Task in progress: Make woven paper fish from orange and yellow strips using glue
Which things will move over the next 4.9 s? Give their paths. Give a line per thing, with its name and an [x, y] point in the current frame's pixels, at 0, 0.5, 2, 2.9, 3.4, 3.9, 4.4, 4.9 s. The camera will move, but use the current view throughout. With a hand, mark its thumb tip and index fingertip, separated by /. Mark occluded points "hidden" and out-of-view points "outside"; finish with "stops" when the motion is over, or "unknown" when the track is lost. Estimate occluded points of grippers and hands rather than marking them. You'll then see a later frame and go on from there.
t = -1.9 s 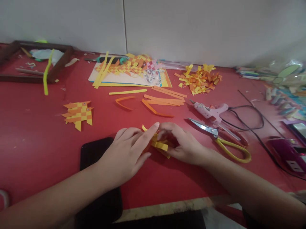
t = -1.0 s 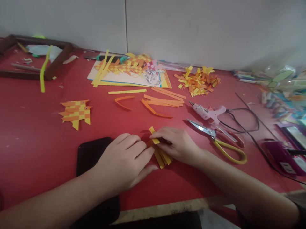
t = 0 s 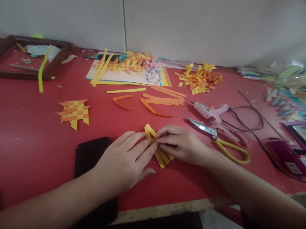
yellow and orange paper weave: [157, 146] [157, 146] [159, 140] stops
folded orange paper strip: [154, 113] [154, 113] [152, 107] [165, 131] [150, 139] [155, 140] [158, 139] [157, 139]
left hand: [157, 166]/[157, 144] [153, 165]/[152, 143] [147, 153]/[154, 134] [155, 166]/[160, 154] [155, 167]/[154, 148] [159, 181]/[152, 146] [161, 194]/[156, 144] [162, 196]/[157, 147]
right hand: [160, 144]/[155, 146] [159, 145]/[155, 147] [169, 122]/[164, 123] [173, 142]/[162, 141] [164, 142]/[161, 138] [164, 142]/[161, 139] [167, 139]/[163, 134] [169, 133]/[161, 131]

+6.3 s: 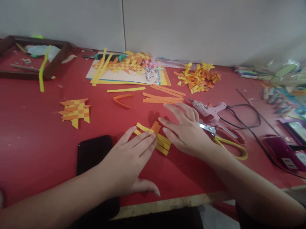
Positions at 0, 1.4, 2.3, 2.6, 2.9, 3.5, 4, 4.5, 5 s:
folded orange paper strip: [154, 131] [151, 160] [159, 160] [159, 160] [159, 159] [159, 160] [161, 167] [160, 160] [157, 156]
left hand: [161, 197]/[156, 143] [150, 151]/[151, 146] [152, 153]/[152, 141] [153, 156]/[152, 145] [154, 159]/[151, 145] [154, 159]/[152, 145] [154, 158]/[155, 146] [156, 166]/[153, 147] [158, 165]/[154, 147]
right hand: [164, 130]/[157, 124] [153, 146]/[155, 140] [157, 143]/[151, 138] [157, 144]/[151, 138] [157, 143]/[150, 137] [156, 146]/[151, 137] [156, 156]/[151, 137] [158, 144]/[153, 137] [164, 135]/[156, 133]

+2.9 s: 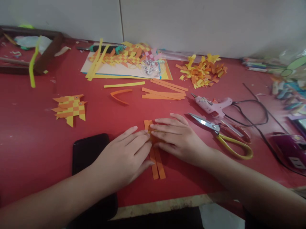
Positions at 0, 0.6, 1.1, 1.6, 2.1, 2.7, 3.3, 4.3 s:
yellow and orange paper weave: [153, 141] [152, 140] [154, 141] [153, 139] [155, 138] [159, 143] [153, 140] [152, 139]
folded orange paper strip: [158, 158] [159, 159] [160, 166] [160, 159] [156, 155] [156, 135] [151, 138] [151, 138]
left hand: [154, 158]/[151, 144] [153, 158]/[151, 144] [154, 158]/[155, 144] [156, 165]/[152, 145] [157, 164]/[153, 145] [150, 144]/[147, 145] [144, 149]/[149, 144] [145, 151]/[145, 144]
right hand: [157, 142]/[150, 135] [156, 144]/[151, 135] [155, 155]/[151, 135] [158, 143]/[152, 135] [164, 133]/[156, 131] [164, 136]/[154, 131] [160, 135]/[158, 138] [162, 135]/[159, 137]

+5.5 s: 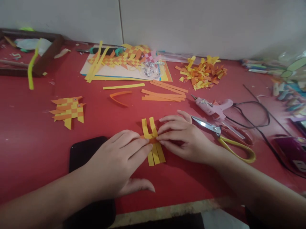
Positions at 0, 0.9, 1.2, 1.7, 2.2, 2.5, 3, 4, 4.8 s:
left hand: [156, 190]/[151, 146] [153, 184]/[153, 144] [153, 183]/[152, 143] [153, 183]/[153, 144] [154, 189]/[154, 145] [154, 191]/[153, 146] [155, 194]/[153, 146] [154, 192]/[152, 144] [153, 190]/[153, 145]
right hand: [162, 140]/[159, 143] [163, 133]/[160, 129] [163, 133]/[160, 130] [162, 134]/[159, 127] [163, 133]/[159, 129] [168, 131]/[160, 127] [227, 104]/[209, 100] unknown

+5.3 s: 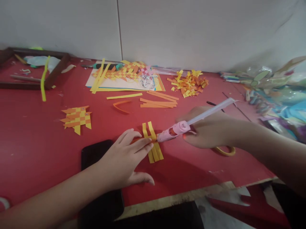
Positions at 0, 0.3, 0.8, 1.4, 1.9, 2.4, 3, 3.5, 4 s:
pink hot glue gun: [175, 131] [172, 135] [190, 119] [188, 117] stops
right hand: [189, 132]/[197, 133] [188, 131]/[196, 132] [202, 111]/[188, 113] [159, 135]/[152, 122] [160, 136]/[155, 138] [158, 136]/[156, 136] [158, 137]/[153, 137] [159, 141]/[154, 143] [160, 145]/[155, 146]

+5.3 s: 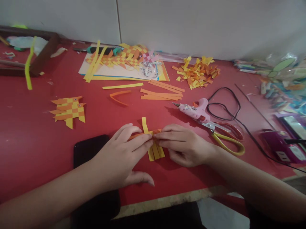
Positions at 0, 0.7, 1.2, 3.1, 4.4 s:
pink hot glue gun: [196, 111] [196, 111] [196, 111] [196, 127] [179, 130]
left hand: [155, 184]/[153, 141] [155, 186]/[152, 140] [155, 186]/[152, 140] [152, 173]/[146, 143] [152, 174]/[145, 143]
right hand: [169, 147]/[156, 148] [171, 146]/[161, 146] [169, 144]/[162, 148] [194, 128]/[191, 126] [187, 131]/[194, 131]

